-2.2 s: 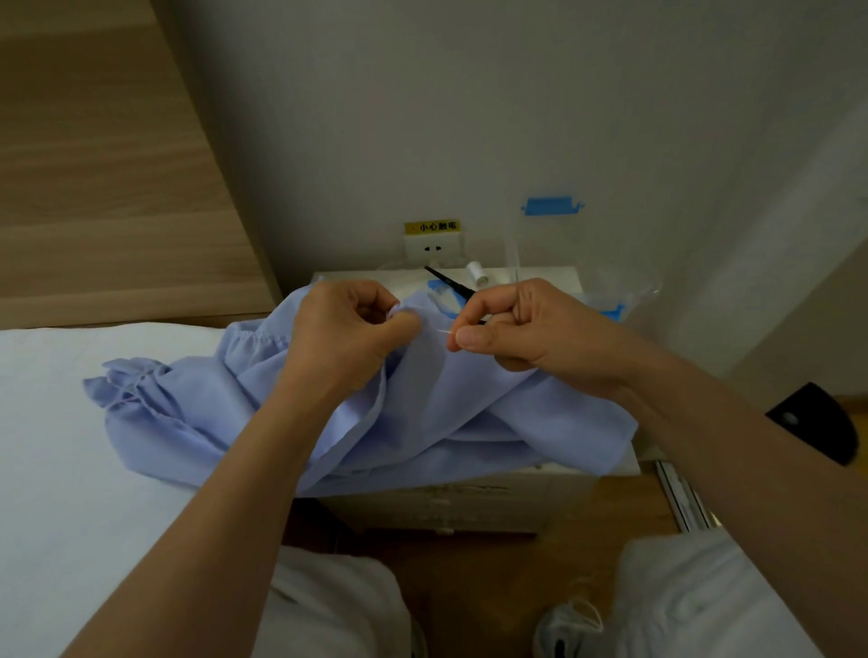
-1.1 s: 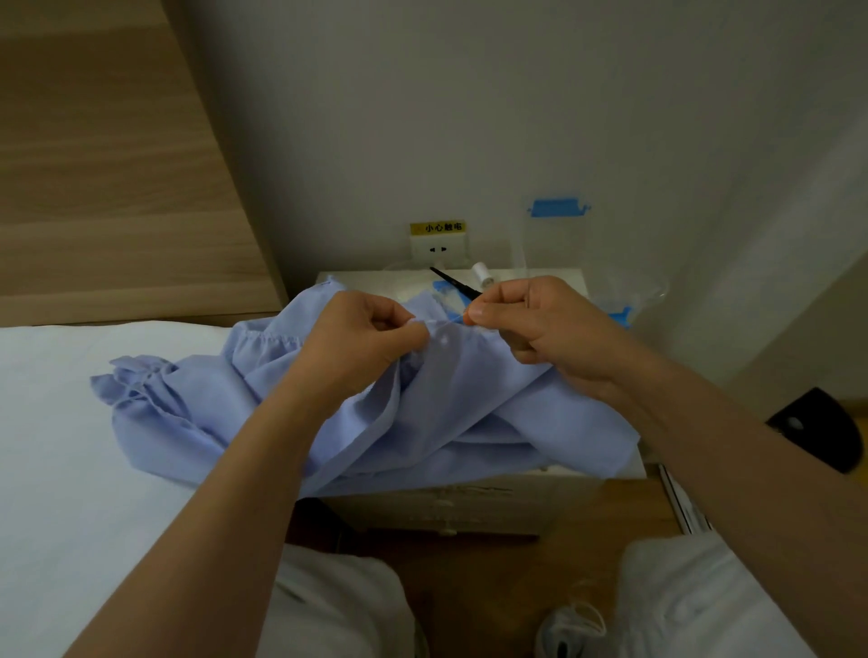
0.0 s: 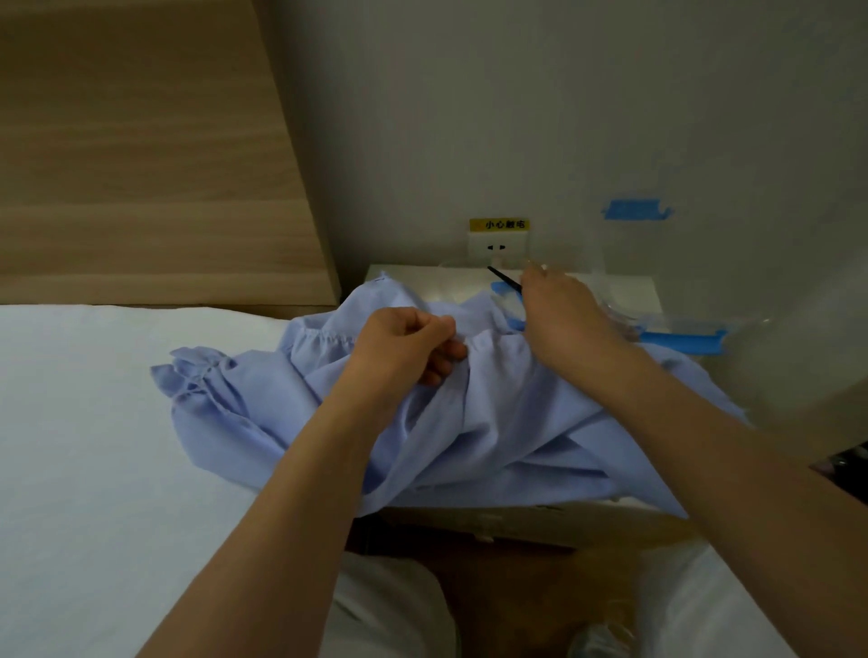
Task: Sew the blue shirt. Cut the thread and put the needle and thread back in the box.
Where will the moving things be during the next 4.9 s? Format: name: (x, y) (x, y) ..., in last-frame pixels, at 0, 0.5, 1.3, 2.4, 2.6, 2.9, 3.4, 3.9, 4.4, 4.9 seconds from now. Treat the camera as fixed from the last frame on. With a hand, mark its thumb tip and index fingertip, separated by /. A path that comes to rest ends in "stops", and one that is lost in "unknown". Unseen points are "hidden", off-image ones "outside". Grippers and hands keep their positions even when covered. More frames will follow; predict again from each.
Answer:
light blue shirt: (441, 414) (439, 416) (436, 413) (434, 410) (433, 409) (434, 408) (374, 385) stops
black scissors: (513, 284) (526, 301) (533, 305) (540, 407) (535, 405) (541, 399) (585, 347) (547, 396) stops
sewing needle with white thread: hidden hidden hidden hidden hidden hidden hidden hidden (562, 326) (628, 299)
left hand: (446, 317)/(456, 342) (447, 319)/(454, 344) (450, 324)/(454, 342) (459, 317)/(461, 330) (461, 316)/(462, 328) (463, 315)/(463, 329) (465, 304)/(464, 318) (507, 312)/(512, 325) (506, 277)/(512, 293) (558, 300)/(562, 293)
right hand: (537, 308)/(526, 281) (542, 318)/(541, 290) (522, 292)/(527, 331) (545, 388)/(531, 412) (538, 387)/(524, 396) (540, 385)/(535, 384) (573, 347)/(586, 332) (547, 327)/(528, 282) (568, 320)/(568, 323) (672, 278)/(672, 284)

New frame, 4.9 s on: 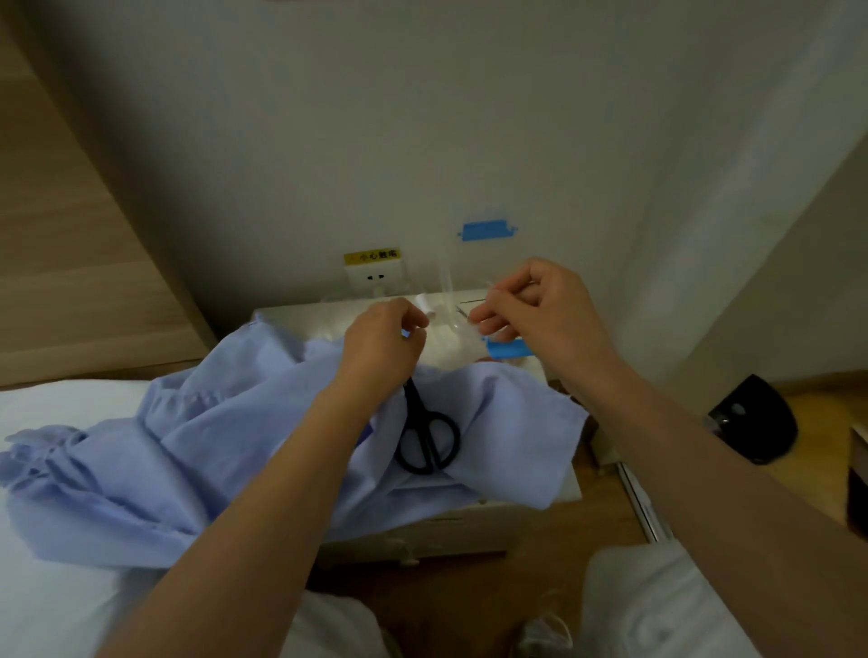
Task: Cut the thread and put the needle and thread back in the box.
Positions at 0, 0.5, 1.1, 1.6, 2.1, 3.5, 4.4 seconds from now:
black scissors: (419, 414) (419, 414) (419, 414) (419, 414) (419, 414) (419, 414) (454, 282)
sewing needle with white thread: (464, 315) (471, 294) (457, 279) (420, 299) (422, 300) hidden hidden
white thread spool: (423, 304) (433, 304) (419, 287) (388, 286) (392, 285) hidden hidden
left hand: (418, 322)/(424, 314) (422, 309)/(425, 300) (415, 300)/(423, 271) (398, 294)/(395, 273) (401, 290)/(401, 275) (418, 401)/(389, 358) (390, 364)/(397, 361)
right hand: (494, 292)/(497, 297) (489, 294)/(498, 296) (477, 284)/(467, 286) (446, 306)/(438, 311) (446, 304)/(439, 311) (466, 334)/(466, 305) (449, 298)/(456, 273)

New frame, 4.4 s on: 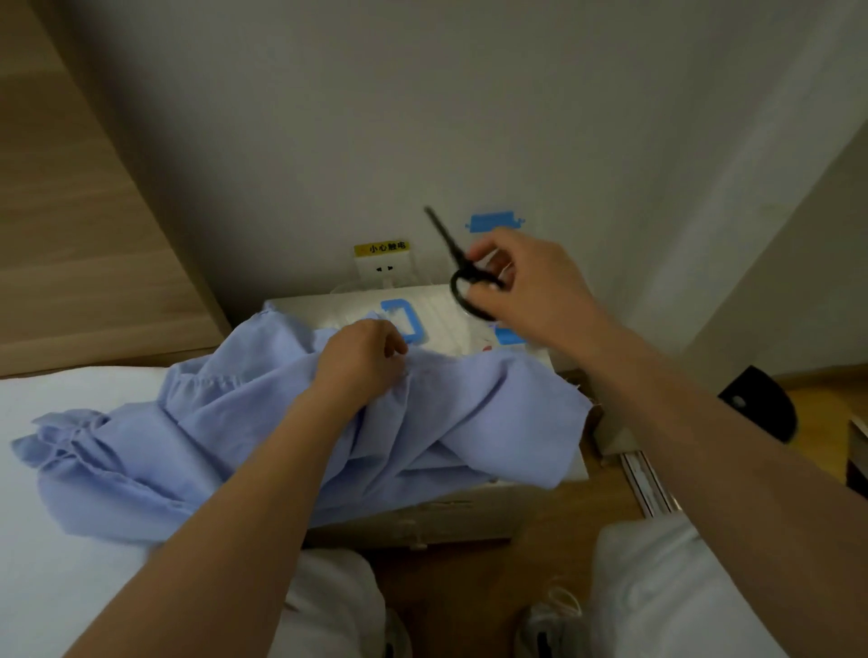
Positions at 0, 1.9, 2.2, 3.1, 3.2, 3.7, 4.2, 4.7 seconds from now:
light blue shirt: (292, 421) hidden (323, 411) stops
black scissors: (467, 269) (473, 324) stops
clear box lid with blue handle: (396, 319) (379, 271) (444, 231) (509, 274) (510, 270) (496, 270) (480, 277) (476, 272)
clear plastic box with blue latches: (509, 278) (509, 278) (509, 278) (509, 306) (509, 304) (499, 305) (484, 314) (484, 311)
right hand: (461, 284)/(468, 260) (385, 303)/(391, 306) (472, 279)/(463, 286) (546, 303)/(555, 311) (542, 299)/(544, 314) (566, 279)/(573, 302) (543, 293)/(541, 297) (522, 284)/(540, 230)

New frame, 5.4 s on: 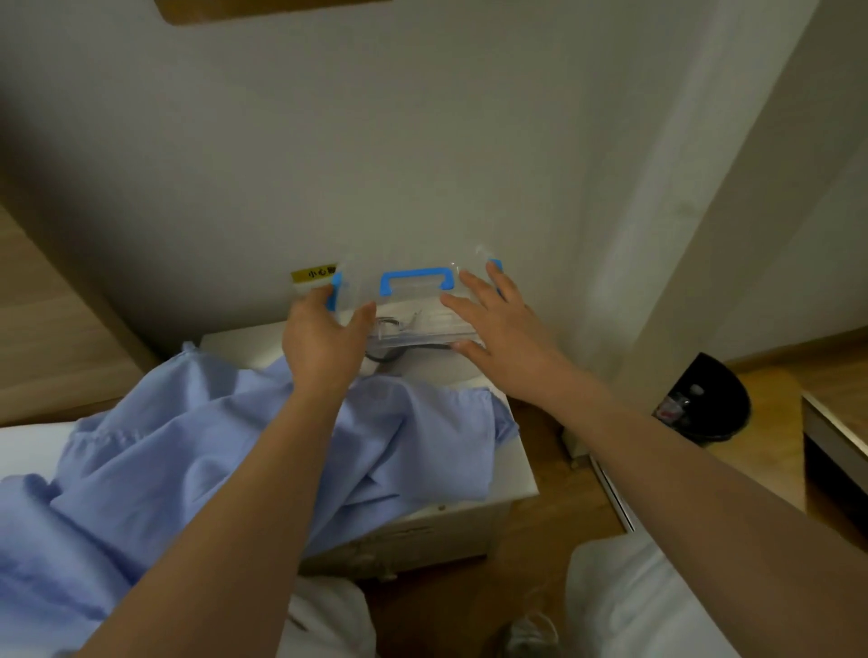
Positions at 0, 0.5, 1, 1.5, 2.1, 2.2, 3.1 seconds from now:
light blue shirt: (241, 448) (241, 448) (214, 486) (179, 311) (270, 378) (272, 379) (261, 387)
clear plastic box with blue latches: (414, 330) (433, 322) stops
left hand: (367, 297)/(331, 282) (282, 384)/(236, 346) (154, 542)/(81, 497) (173, 344)/(180, 329) (283, 399)/(251, 356) (282, 404)/(248, 372) (269, 389)/(247, 356)
right hand: (454, 336)/(444, 287) (322, 489)/(281, 363) (307, 442)/(311, 418) (243, 307)/(251, 307) (393, 412)/(399, 381) (435, 437)/(441, 414) (334, 401)/(350, 411)

